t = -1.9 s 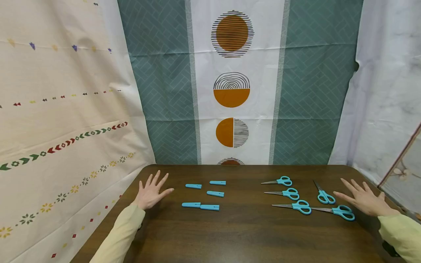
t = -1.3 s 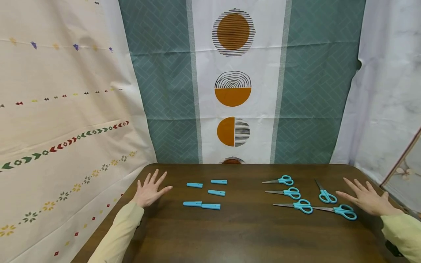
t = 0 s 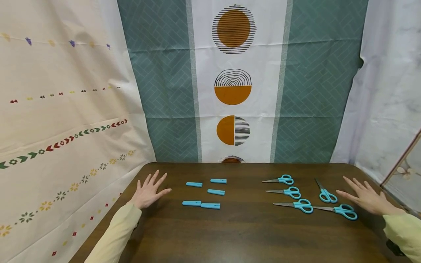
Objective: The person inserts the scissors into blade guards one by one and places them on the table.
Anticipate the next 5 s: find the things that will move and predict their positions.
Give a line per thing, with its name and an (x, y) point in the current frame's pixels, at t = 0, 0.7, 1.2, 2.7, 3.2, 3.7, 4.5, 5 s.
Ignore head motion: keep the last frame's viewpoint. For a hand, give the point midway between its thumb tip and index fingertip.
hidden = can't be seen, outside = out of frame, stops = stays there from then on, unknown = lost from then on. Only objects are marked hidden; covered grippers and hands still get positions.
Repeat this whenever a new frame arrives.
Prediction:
left hand: (165, 183) (171, 187) (180, 192) (191, 198) (192, 202) (192, 204) (191, 200) (191, 199)
right hand: (342, 183) (341, 190) (342, 196) (346, 208) unknown

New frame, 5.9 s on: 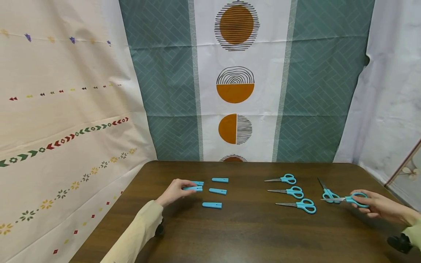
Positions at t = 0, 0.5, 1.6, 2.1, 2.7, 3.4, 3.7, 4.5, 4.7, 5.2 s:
blue-handled scissors: (351, 199) (336, 190) (309, 183) (299, 180) (290, 178) (280, 176) (276, 174) (268, 176) stops
blue blade guard: (193, 188) (197, 186) (209, 183) (214, 183) (218, 179) (224, 177) (225, 177) (229, 176) stops
left hand: (195, 190) (198, 188) (210, 184) (215, 186) (220, 181) (226, 178) (227, 178) (230, 178) stops
right hand: (352, 199) (338, 189) (311, 181) (301, 179) (292, 177) (282, 174) (276, 173) (269, 174) stops

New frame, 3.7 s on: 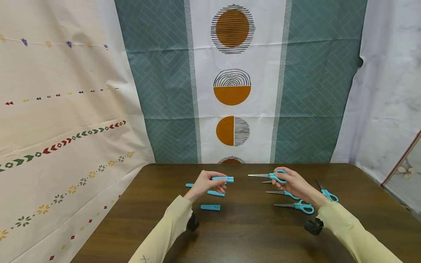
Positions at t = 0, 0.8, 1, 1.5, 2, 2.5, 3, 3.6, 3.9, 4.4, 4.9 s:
blue-handled scissors: (273, 175) (266, 177) (265, 177) (263, 177) (261, 178) (259, 178) stops
blue blade guard: (223, 178) (226, 178) (227, 177) (228, 177) (230, 178) (233, 178) stops
left hand: (225, 180) (228, 179) (229, 179) (230, 179) (232, 179) (234, 179) (236, 179) (238, 179) stops
right hand: (273, 174) (266, 175) (265, 175) (264, 176) (261, 175) (259, 176) (257, 175) stops

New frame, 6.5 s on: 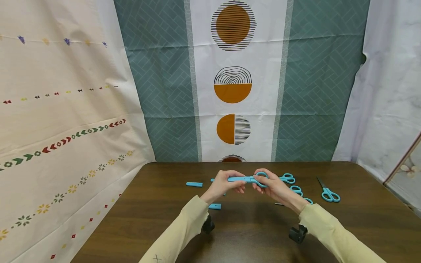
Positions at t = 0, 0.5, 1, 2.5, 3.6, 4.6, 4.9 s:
right hand: (253, 176) (252, 180) (252, 180) (254, 179) (254, 179) (257, 182) (258, 185)

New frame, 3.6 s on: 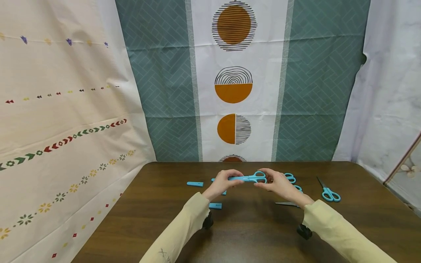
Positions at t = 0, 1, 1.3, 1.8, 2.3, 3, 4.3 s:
blue-handled scissors: (255, 178) (257, 181) (258, 183) (256, 185) (255, 185) stops
right hand: (254, 178) (257, 182) (258, 184) (258, 186) (256, 186) (254, 187) (253, 189)

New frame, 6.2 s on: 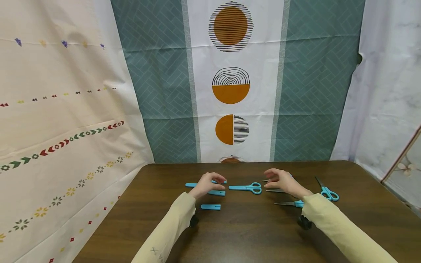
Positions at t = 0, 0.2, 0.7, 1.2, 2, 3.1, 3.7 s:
left hand: (223, 184) (222, 185) (219, 189) (213, 192) (208, 196) (211, 204) (211, 207)
right hand: (263, 180) (265, 180) (270, 182) (280, 184) (298, 190) (306, 201) (305, 201)

